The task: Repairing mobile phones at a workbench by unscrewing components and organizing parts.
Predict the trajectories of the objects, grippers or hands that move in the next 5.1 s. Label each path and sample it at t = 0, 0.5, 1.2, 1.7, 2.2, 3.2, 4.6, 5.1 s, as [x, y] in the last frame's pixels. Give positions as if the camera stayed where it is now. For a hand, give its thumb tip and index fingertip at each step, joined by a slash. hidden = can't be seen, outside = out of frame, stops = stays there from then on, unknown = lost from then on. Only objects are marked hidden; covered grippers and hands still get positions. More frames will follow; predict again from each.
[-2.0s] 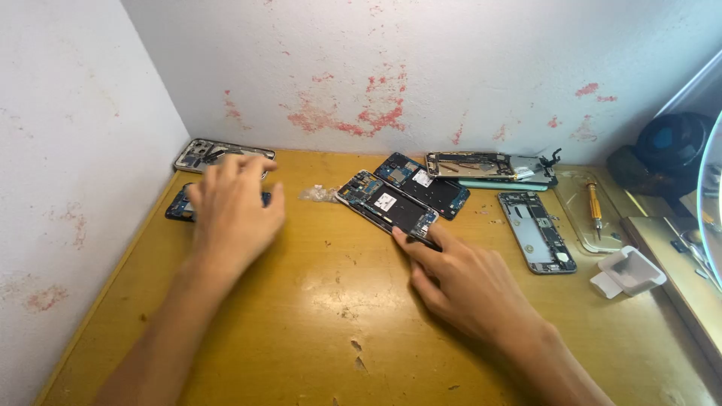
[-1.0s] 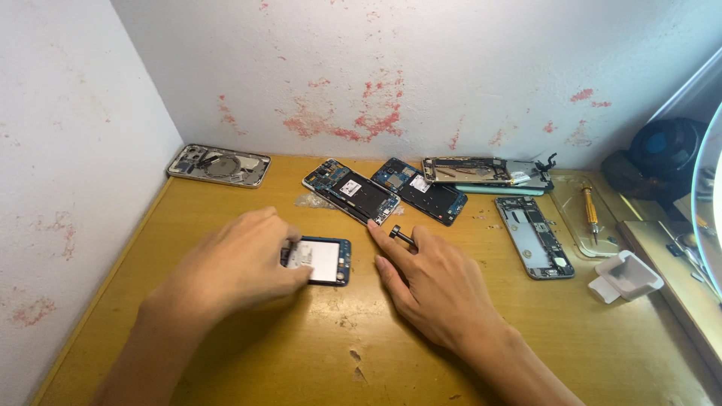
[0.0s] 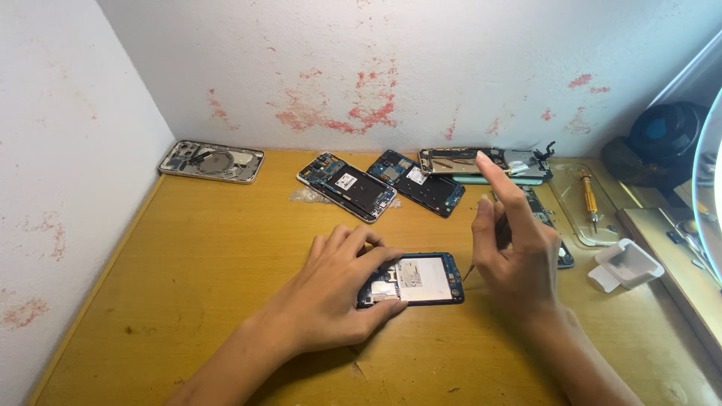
black precision screwdriver: [496, 233] [486, 234] [486, 238] [482, 276] [494, 262] [497, 263] [500, 263] [503, 258]
right hand: [482, 201]/[486, 157] [464, 218]/[475, 205] [466, 220]/[479, 210] [446, 236]/[480, 260] [475, 250]/[458, 201] [478, 254]/[457, 211] [486, 244]/[465, 215] [477, 257]/[461, 205]

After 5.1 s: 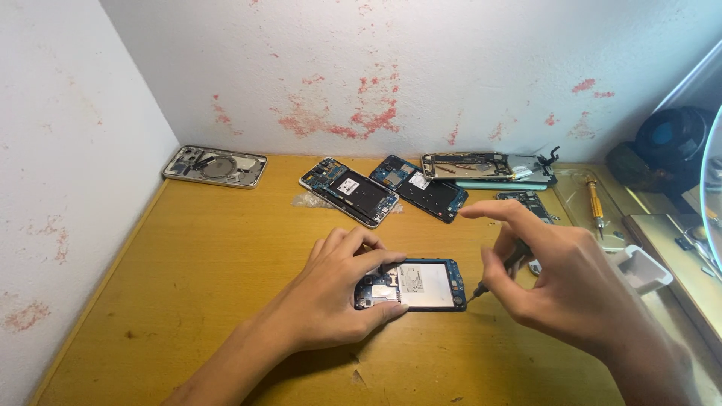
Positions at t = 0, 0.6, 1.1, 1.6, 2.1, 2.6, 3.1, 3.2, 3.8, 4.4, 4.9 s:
black precision screwdriver: [508, 266] [503, 265] [513, 262] [508, 259] [508, 260] [509, 259] [502, 244] [500, 246] [497, 248] [489, 247] [491, 246]
left hand: [397, 317]/[397, 261] [397, 318]/[399, 263] [400, 322]/[399, 265] [440, 332]/[431, 297] [499, 370]/[479, 338] [499, 342]/[478, 327] [423, 299]/[409, 295] [422, 300]/[409, 295] [420, 299]/[414, 292] [422, 301]/[414, 296] [420, 297]/[416, 289]
right hand: [482, 265]/[465, 212] [470, 281]/[455, 223] [488, 267]/[478, 215] [480, 251]/[470, 205] [485, 234]/[481, 206] [485, 232]/[481, 207] [486, 216]/[500, 208] [485, 218]/[499, 209] [478, 220]/[489, 214] [474, 234]/[473, 214] [489, 233]/[474, 202]

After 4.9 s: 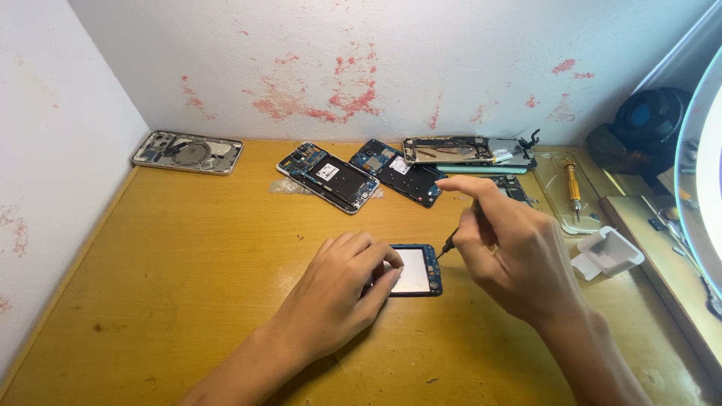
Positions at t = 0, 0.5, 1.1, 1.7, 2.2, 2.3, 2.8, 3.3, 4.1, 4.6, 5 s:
black precision screwdriver: [464, 226] [461, 226] [466, 227] [469, 225] [472, 225] [470, 221] [469, 233] [469, 227] [487, 233] [459, 238] [475, 232]
left hand: [394, 278]/[391, 271] [393, 279]/[394, 269] [393, 279]/[393, 267] [393, 281]/[393, 269] [392, 280]/[393, 269] [392, 281]/[393, 269] [393, 280]/[392, 270] [394, 280]/[392, 270] [417, 295]/[411, 279] [419, 294]/[408, 279] [392, 270]/[393, 253]
right hand: [462, 212]/[447, 181] [457, 212]/[447, 194] [463, 210]/[449, 180] [470, 209]/[448, 178] [470, 204]/[455, 174] [466, 206]/[456, 175] [467, 197]/[455, 177] [471, 191]/[459, 175] [483, 187]/[473, 173] [468, 193]/[454, 183] [480, 183]/[469, 174]

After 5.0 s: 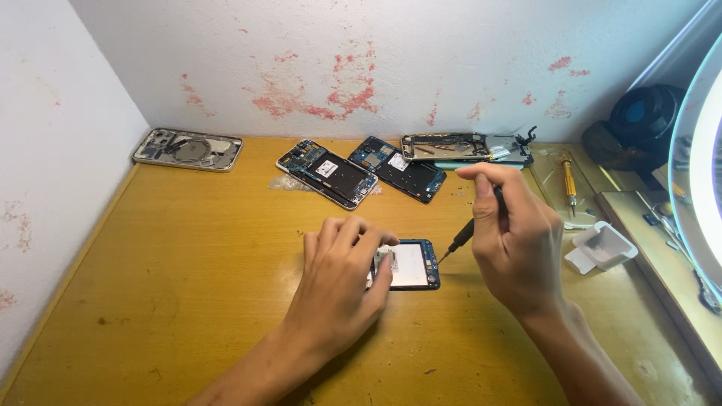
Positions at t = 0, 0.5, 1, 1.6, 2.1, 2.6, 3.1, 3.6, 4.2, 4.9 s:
left hand: [390, 265]/[391, 248] [375, 261]/[382, 234] [377, 261]/[382, 242] [378, 260]/[382, 241] [377, 260]/[381, 241] [378, 261]/[381, 243] [377, 260]/[381, 242] [377, 263]/[381, 242] [378, 264]/[382, 243] [414, 295]/[404, 255]
right hand: [477, 178]/[466, 169] [461, 187]/[452, 178] [461, 185]/[450, 177] [460, 212]/[449, 174] [480, 215]/[457, 167] [470, 209]/[450, 181] [469, 217]/[451, 168] [479, 222]/[453, 171] [474, 214]/[457, 168] [468, 210]/[461, 159]

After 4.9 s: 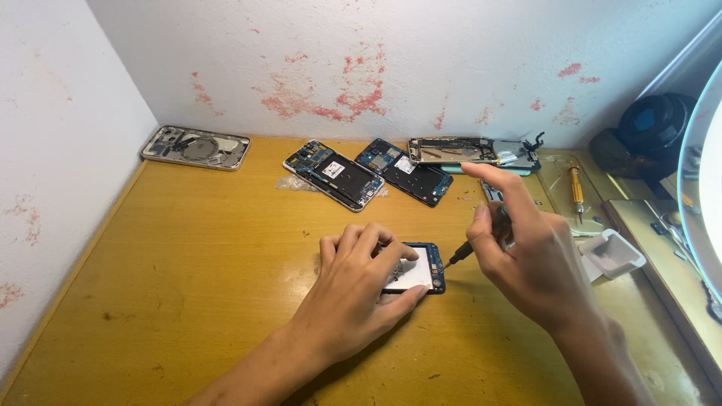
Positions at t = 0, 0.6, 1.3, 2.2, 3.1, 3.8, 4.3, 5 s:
black precision screwdriver: [481, 237] [460, 238] [476, 222] [449, 216] [466, 213] [463, 214] [467, 216] [470, 215]
left hand: [420, 298]/[411, 259] [420, 296]/[411, 259] [413, 281]/[394, 243] [413, 283]/[398, 242] [410, 280]/[401, 245] [404, 280]/[412, 248] stops
right hand: [477, 216]/[471, 164] [458, 210]/[461, 168] [476, 196]/[479, 166] [447, 193]/[432, 161] [474, 194]/[456, 157] [469, 191]/[456, 156] [478, 193]/[463, 152] [464, 205]/[462, 162]

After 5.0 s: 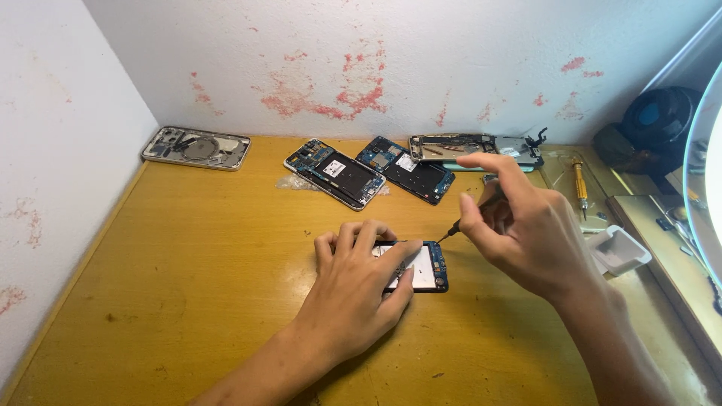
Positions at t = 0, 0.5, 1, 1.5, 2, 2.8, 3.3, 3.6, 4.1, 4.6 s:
blue opened phone with white battery bay: [393, 266] [394, 267] [388, 265] [411, 260] stops
black precision screwdriver: [474, 213] [459, 224] [443, 234] [436, 247] [435, 247] [428, 254] [429, 256] [427, 259] [429, 254] [432, 254]
left hand: [409, 279]/[413, 248] [413, 275]/[403, 263] [370, 298]/[364, 238] [393, 292]/[382, 240] stops
right hand: [467, 204]/[466, 160] [449, 211]/[457, 163] [433, 221]/[442, 188] [428, 233]/[426, 204] [428, 231]/[426, 204] [431, 245]/[404, 192] [423, 241]/[401, 201] [412, 256]/[387, 210] [433, 253]/[399, 198] [442, 242]/[411, 197]

